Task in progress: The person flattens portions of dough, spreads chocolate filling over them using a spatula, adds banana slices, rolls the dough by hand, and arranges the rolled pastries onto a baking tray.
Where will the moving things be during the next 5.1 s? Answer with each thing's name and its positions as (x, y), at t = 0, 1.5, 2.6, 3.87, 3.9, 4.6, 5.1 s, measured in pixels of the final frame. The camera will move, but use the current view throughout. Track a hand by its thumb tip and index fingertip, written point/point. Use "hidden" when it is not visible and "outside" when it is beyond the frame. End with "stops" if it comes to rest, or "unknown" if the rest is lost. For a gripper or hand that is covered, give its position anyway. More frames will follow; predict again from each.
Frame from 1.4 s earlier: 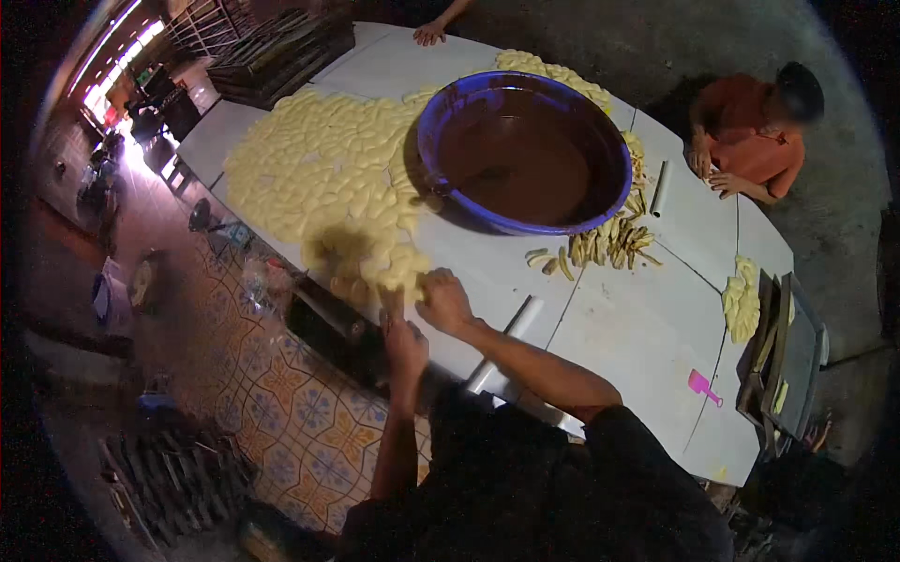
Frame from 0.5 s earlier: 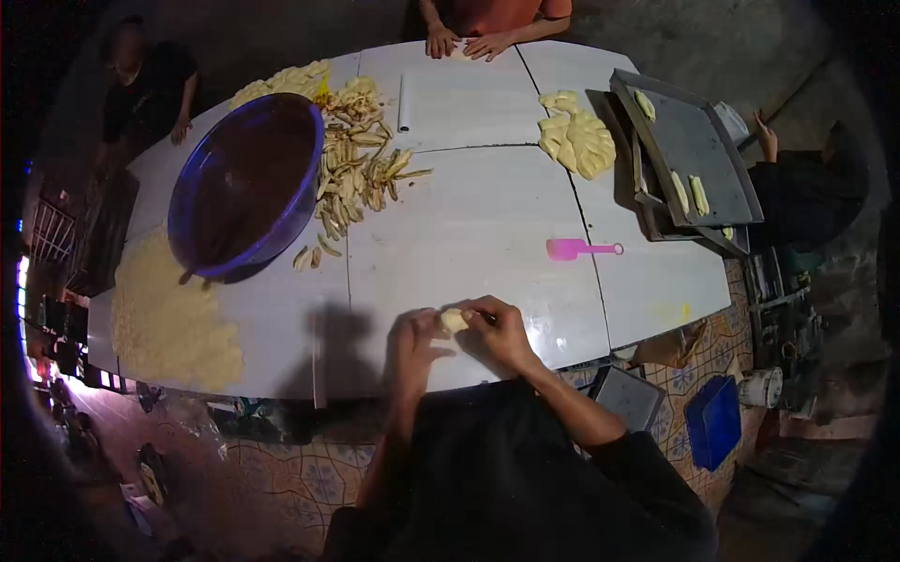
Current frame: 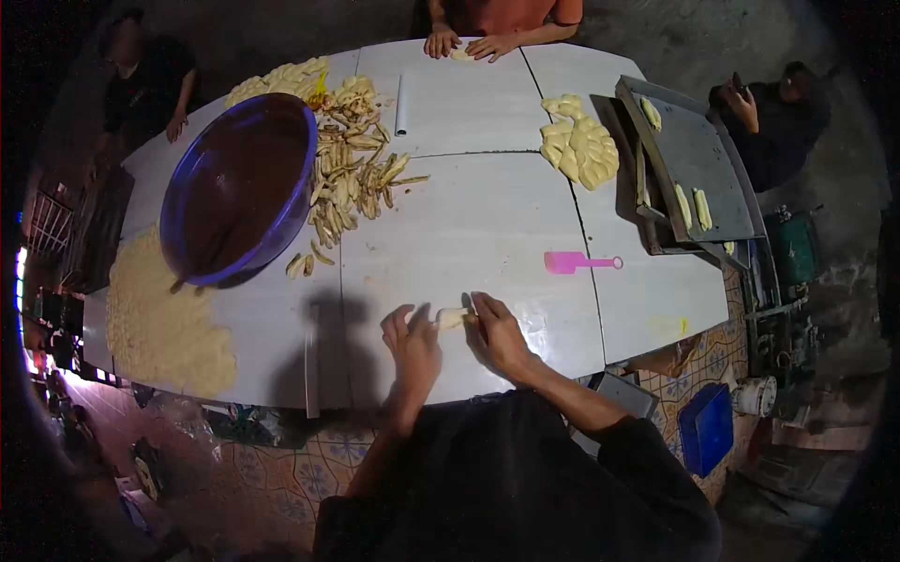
white rolling pin: (311, 368) (465, 314) (312, 361) (316, 356) stops
pink spatula: (578, 263) (578, 263) (575, 249) (408, 263) (420, 282) (549, 290) (576, 253)
left hand: (430, 322)/(424, 303) (437, 303)/(422, 272) (332, 373)/(315, 348) (330, 373)/(318, 353) (332, 373)/(319, 353) (331, 361)/(317, 342) (337, 365)/(319, 342)
right hand: (473, 315)/(471, 293) (476, 303)/(473, 285) (582, 255)/(586, 248) (411, 265)/(403, 264) (444, 286)/(430, 283) (559, 295)/(559, 283) (332, 257)/(324, 244)

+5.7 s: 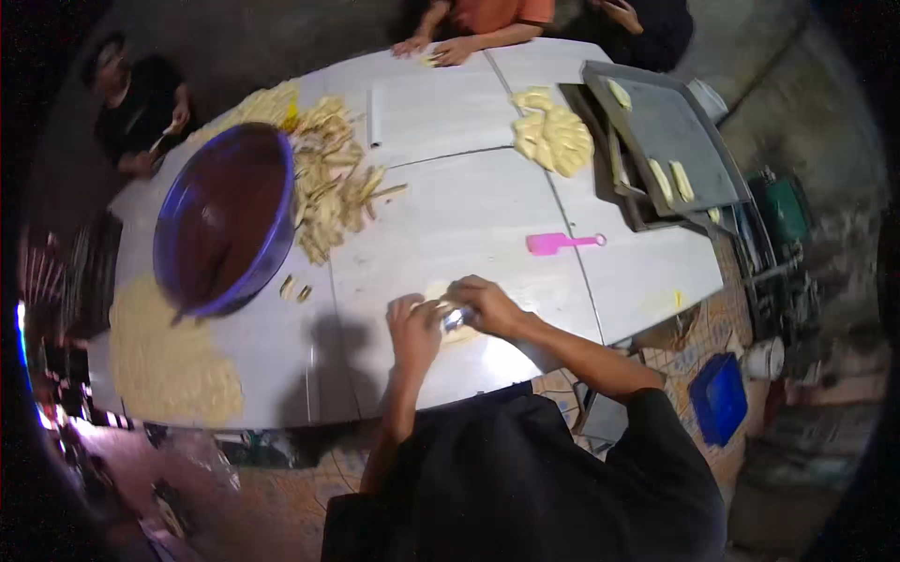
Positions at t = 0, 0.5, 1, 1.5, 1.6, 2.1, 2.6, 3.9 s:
pale dough portion: (451, 313) (451, 313) (450, 304) (433, 286) (430, 283) (464, 363) hidden (462, 372)
banana slice: (444, 305) (459, 318) hidden hidden hidden hidden hidden hidden
left hand: (437, 309)/(434, 299) (450, 342)/(448, 328) (437, 325)/(436, 305) (413, 268)/(385, 249) (402, 256)/(375, 238) (447, 374)/(448, 341) (330, 402)/(313, 384) (422, 329)/(402, 298)
right hand: (462, 307)/(450, 296) (477, 331)/(470, 322) (471, 314)/(461, 302) (421, 257)/(425, 227) (427, 238)/(426, 215) (484, 363)/(465, 345) (414, 365)/(394, 345) (437, 328)/(431, 314)

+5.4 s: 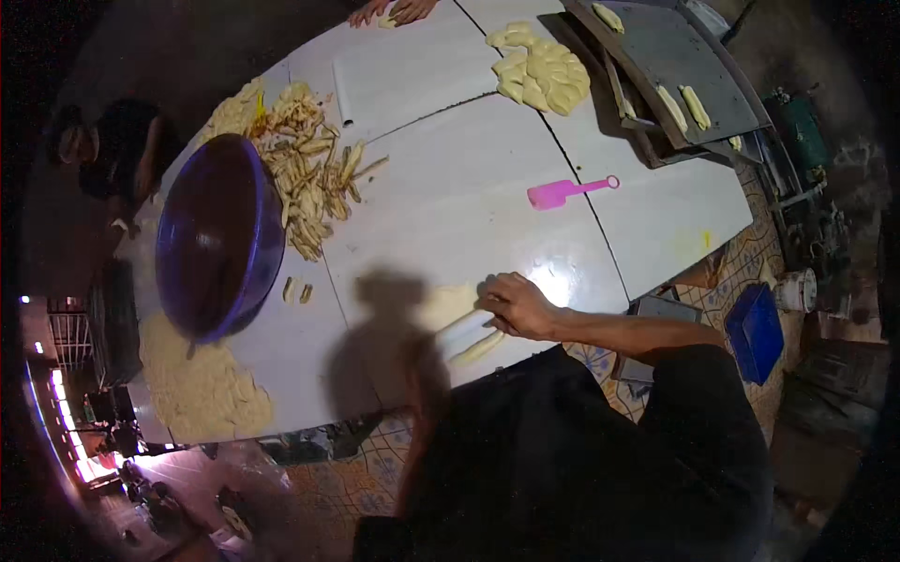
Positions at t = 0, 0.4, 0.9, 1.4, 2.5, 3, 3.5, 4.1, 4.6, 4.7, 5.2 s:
white rolling pin: (461, 333) (432, 256) (386, 272) (329, 357) (323, 358) (316, 368) stops
pink spatula: (567, 191) (567, 191) (576, 204) (435, 204) (424, 285) (490, 292) (586, 211) stops
banana slice: (291, 289) (291, 289) (291, 289) (291, 289) (291, 289) (291, 289) (291, 289) (301, 280) (354, 287) (386, 286) (451, 292)
left hand: (426, 346)/(418, 330) (390, 221)/(358, 203) (391, 279)/(379, 249) (342, 358)/(320, 345) (335, 352)/(312, 338) (318, 350)/(299, 333) (329, 353)/(305, 338) (329, 351)/(307, 337) (348, 349)/(340, 333) (371, 337)/(362, 323) (442, 285)/(440, 280)
right hand: (486, 322)/(478, 301) (446, 227)/(444, 210) (592, 210)/(593, 188) (458, 200)/(452, 190) (449, 282)/(426, 283) (509, 301)/(503, 276) (385, 277)/(372, 263) (314, 273)/(310, 266) (369, 283)/(361, 280) (402, 282)/(390, 275) (464, 275)/(459, 273)

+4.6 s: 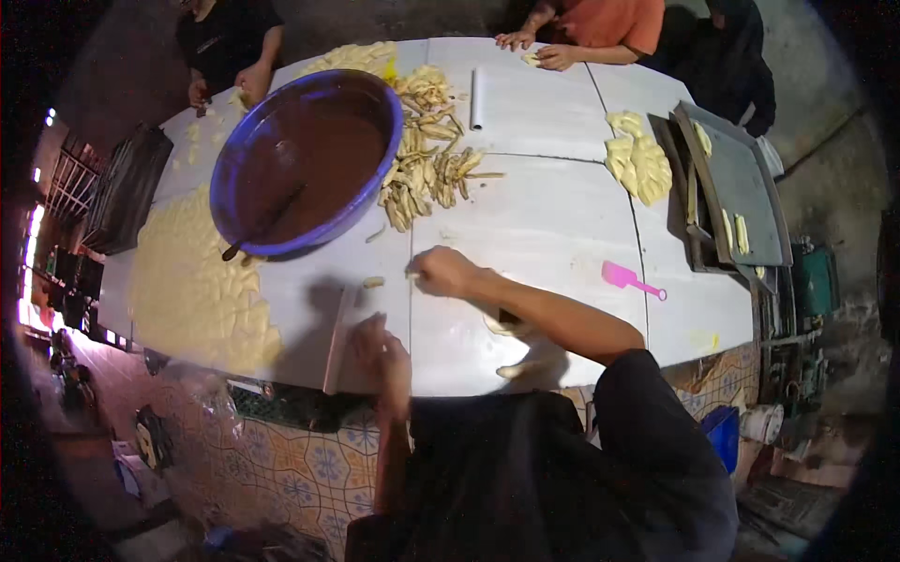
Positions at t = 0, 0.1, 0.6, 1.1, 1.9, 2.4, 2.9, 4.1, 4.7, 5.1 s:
pale dough portion: (525, 370) (525, 370) (525, 370) (525, 370) (525, 370) (525, 370) (526, 367) (756, 231) (756, 242) (756, 242)
pale dough portion: (503, 322) (503, 322) (503, 322) (507, 299) (509, 299) (499, 282) (523, 358) (757, 227) (758, 241) (758, 241)
banana slice: (415, 274) (456, 284) (505, 310) hidden hidden hidden hidden hidden hidden hidden
left hand: (382, 331)/(381, 313) (410, 328)/(409, 311) (491, 303)/(492, 298) (498, 328)/(499, 321) (499, 327)/(482, 306) (483, 289)/(475, 257) (491, 370)/(490, 342) (570, 313)/(568, 310) (424, 337)/(417, 327) (394, 352)/(390, 339)
right hand: (422, 277)/(414, 272) (461, 287)/(451, 276) (513, 301)/(509, 298) (523, 324)/(515, 318) (516, 321)/(515, 288) (511, 284)/(506, 262) (556, 360)/(536, 336) (743, 236)/(746, 232) (673, 343)/(673, 336) (472, 381)/(460, 345)

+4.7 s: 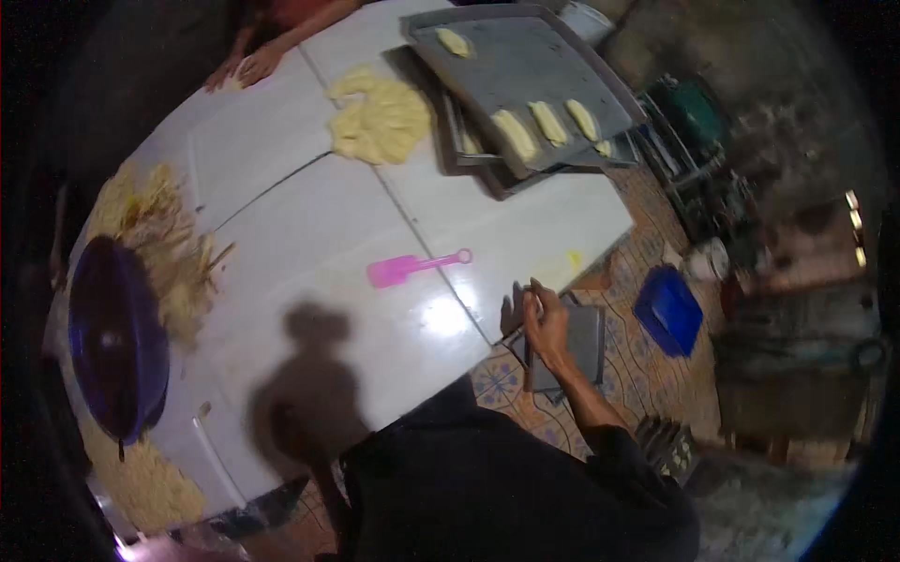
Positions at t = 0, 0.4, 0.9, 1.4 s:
left hand: (284, 410)/(276, 403) (273, 435)/(263, 426) (239, 479)/(235, 472) (192, 449)/(178, 456)
right hand: (530, 291)/(528, 280) (336, 433)/(310, 405) (266, 449)/(251, 440) (167, 444)/(165, 436)

